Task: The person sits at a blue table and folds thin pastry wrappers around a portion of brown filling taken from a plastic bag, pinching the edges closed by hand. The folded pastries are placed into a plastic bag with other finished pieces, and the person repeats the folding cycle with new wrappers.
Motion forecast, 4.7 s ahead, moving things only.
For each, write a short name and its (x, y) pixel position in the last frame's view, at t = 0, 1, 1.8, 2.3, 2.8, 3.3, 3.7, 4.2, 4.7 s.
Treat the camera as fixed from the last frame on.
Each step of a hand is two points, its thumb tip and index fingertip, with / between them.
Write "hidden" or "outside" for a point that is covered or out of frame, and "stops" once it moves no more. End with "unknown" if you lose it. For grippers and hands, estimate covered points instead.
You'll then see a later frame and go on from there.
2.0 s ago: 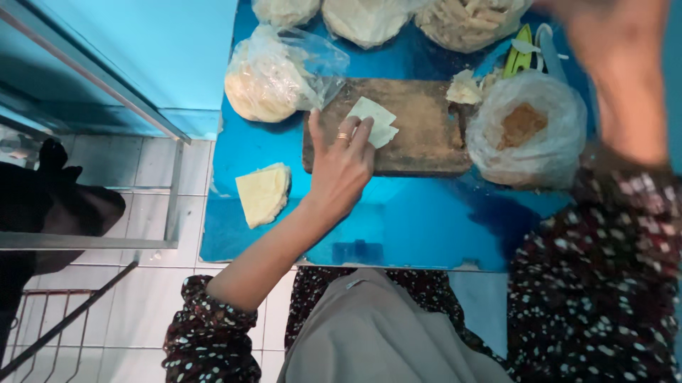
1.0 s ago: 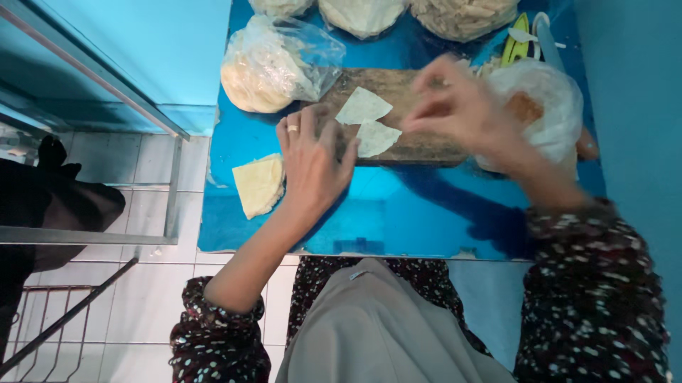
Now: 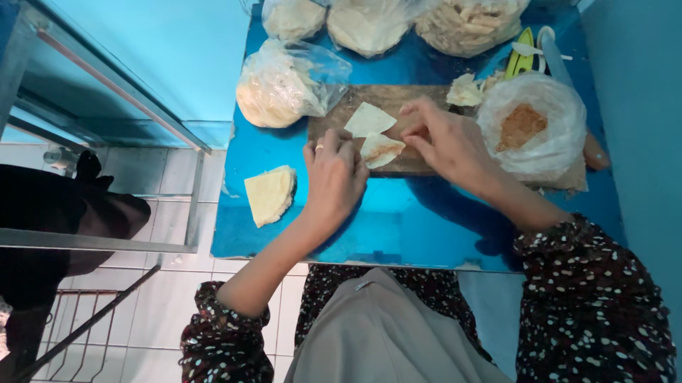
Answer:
thin triangular pastry wrapper: (380, 150) (382, 151) (376, 145) (371, 138) stops
left hand: (361, 163)/(358, 153) (368, 150)/(364, 147) (373, 158)/(373, 154) (368, 154)/(366, 148) (371, 144)/(364, 140) (368, 157)/(369, 145) (370, 154)/(370, 139) (367, 155)/(369, 139) (368, 147)/(367, 141)
right hand: (405, 141)/(404, 113) (393, 143)/(401, 108) (388, 145)/(395, 106) (385, 157)/(380, 116) (379, 142)/(378, 117) (383, 157)/(378, 134) (381, 155)/(383, 133) (379, 151)/(383, 132) (380, 146)/(380, 132)

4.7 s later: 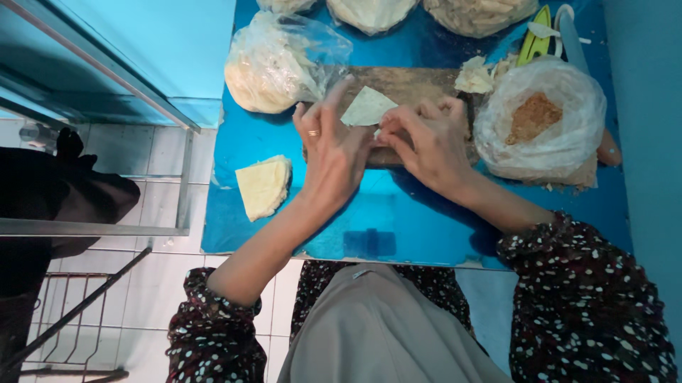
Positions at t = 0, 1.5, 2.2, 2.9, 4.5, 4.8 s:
thin triangular pastry wrapper: (377, 135) (388, 134) (395, 128) (396, 135) hidden hidden
thin triangular pastry wrapper: (369, 106) (369, 106) (369, 106) (369, 106) (374, 105) (376, 140)
left hand: (371, 141)/(371, 133) (385, 141)/(386, 121) (383, 136)/(383, 123) (385, 141)/(386, 127) (358, 120)/(357, 111) (364, 129)/(369, 105)
right hand: (385, 139)/(385, 123) (403, 128)/(399, 88) (413, 123)/(412, 79) (411, 132)/(412, 92) (454, 19)/outside (390, 112)/(372, 96)

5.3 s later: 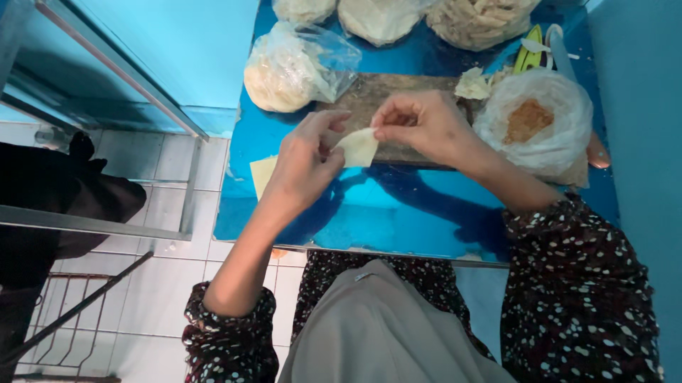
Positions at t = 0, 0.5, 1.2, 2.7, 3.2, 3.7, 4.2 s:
thin triangular pastry wrapper: (357, 148) (456, 132) (382, 129) (384, 136) stops
left hand: (340, 152)/(345, 113) (323, 148)/(313, 117) (362, 159)/(370, 144) (373, 167)/(376, 142) (396, 169)/(383, 148) (362, 149)/(353, 139) (365, 148)/(355, 134)
right hand: (381, 135)/(380, 125) (459, 104)/(470, 102) (410, 148)/(406, 136) (418, 133)/(410, 111) (521, 113)/(521, 95) (517, 125)/(533, 95) (380, 141)/(387, 111)

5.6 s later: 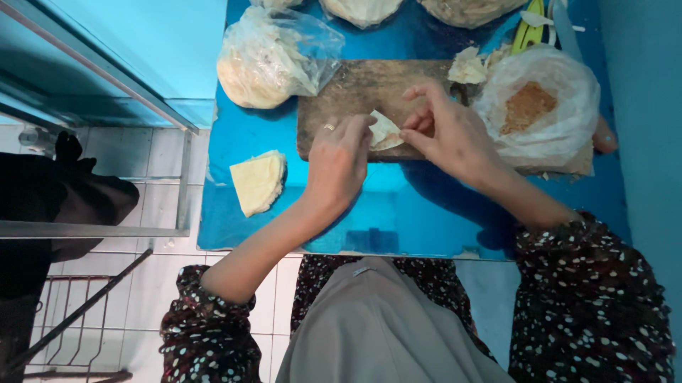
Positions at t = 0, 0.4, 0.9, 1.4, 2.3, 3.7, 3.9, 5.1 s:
thin triangular pastry wrapper: (384, 132) (382, 131) (381, 130) (378, 130) (374, 121) (375, 116) (372, 115) (363, 97)
left hand: (366, 137)/(372, 124) (366, 143)/(370, 131) (365, 145)/(364, 135) (365, 143)/(365, 133) (363, 134)/(358, 123) (362, 124)/(361, 113) (362, 124)/(359, 117) (331, 108)/(339, 73)
right hand: (403, 136)/(411, 98) (400, 133)/(406, 96) (399, 140)/(405, 127) (390, 131)/(396, 113) (378, 130)/(382, 123) (377, 128)/(378, 119) (375, 119)/(380, 112) (371, 111)/(353, 92)

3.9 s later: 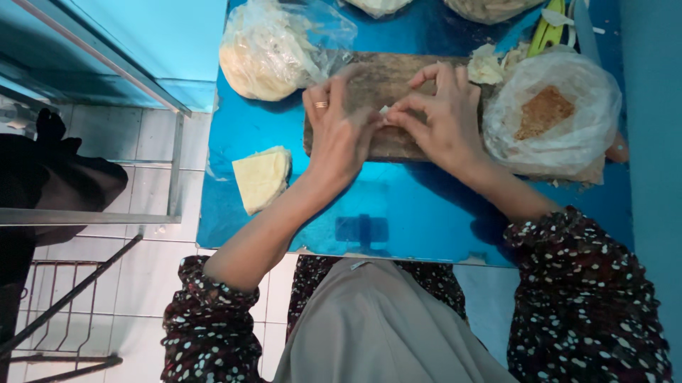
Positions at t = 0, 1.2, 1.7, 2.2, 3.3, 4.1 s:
thin triangular pastry wrapper: (384, 113) (373, 98) (438, 73) hidden hidden hidden
stack of pastry wrappers: (261, 179) (261, 179) (261, 179) (261, 179) (349, 184) (390, 100)
left hand: (377, 125)/(374, 118) (347, 108)/(360, 73) (348, 171)/(357, 137) (230, 193)/(201, 180) (321, 128)/(332, 96) (382, 93)/(389, 81)
right hand: (390, 120)/(396, 114) (387, 112)/(370, 91) (453, 85)/(444, 34) outside (357, 199)/(343, 141) (413, 94)/(452, 10)

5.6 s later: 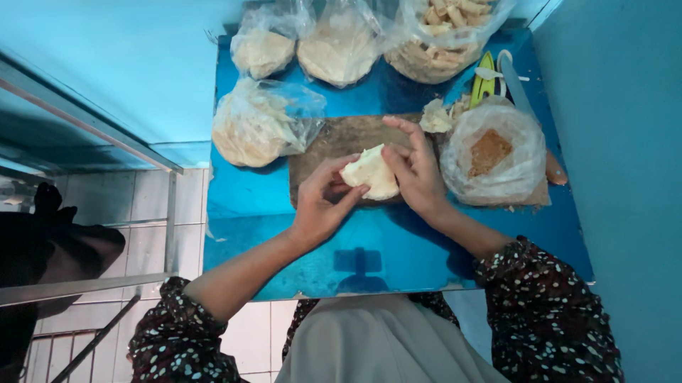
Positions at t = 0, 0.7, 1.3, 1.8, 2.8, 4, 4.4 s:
stack of pastry wrappers: (370, 173) (354, 165) (358, 176) (354, 173) (356, 176) (306, 171) (324, 171)
thin triangular pastry wrapper: hidden hidden hidden hidden (371, 154) (358, 149) (351, 144)
left hand: (364, 190)/(357, 155) (353, 183)/(342, 159) (348, 179)/(343, 166) (351, 183)/(345, 166) (346, 181)/(337, 163) (295, 174)/(287, 161) (313, 179)/(306, 166)
right hand: (386, 151)/(389, 121) (365, 192)/(371, 159) (370, 172)/(372, 142) (370, 179)/(376, 147) (379, 169)/(391, 135) (380, 172)/(375, 134) (370, 163)/(366, 138)

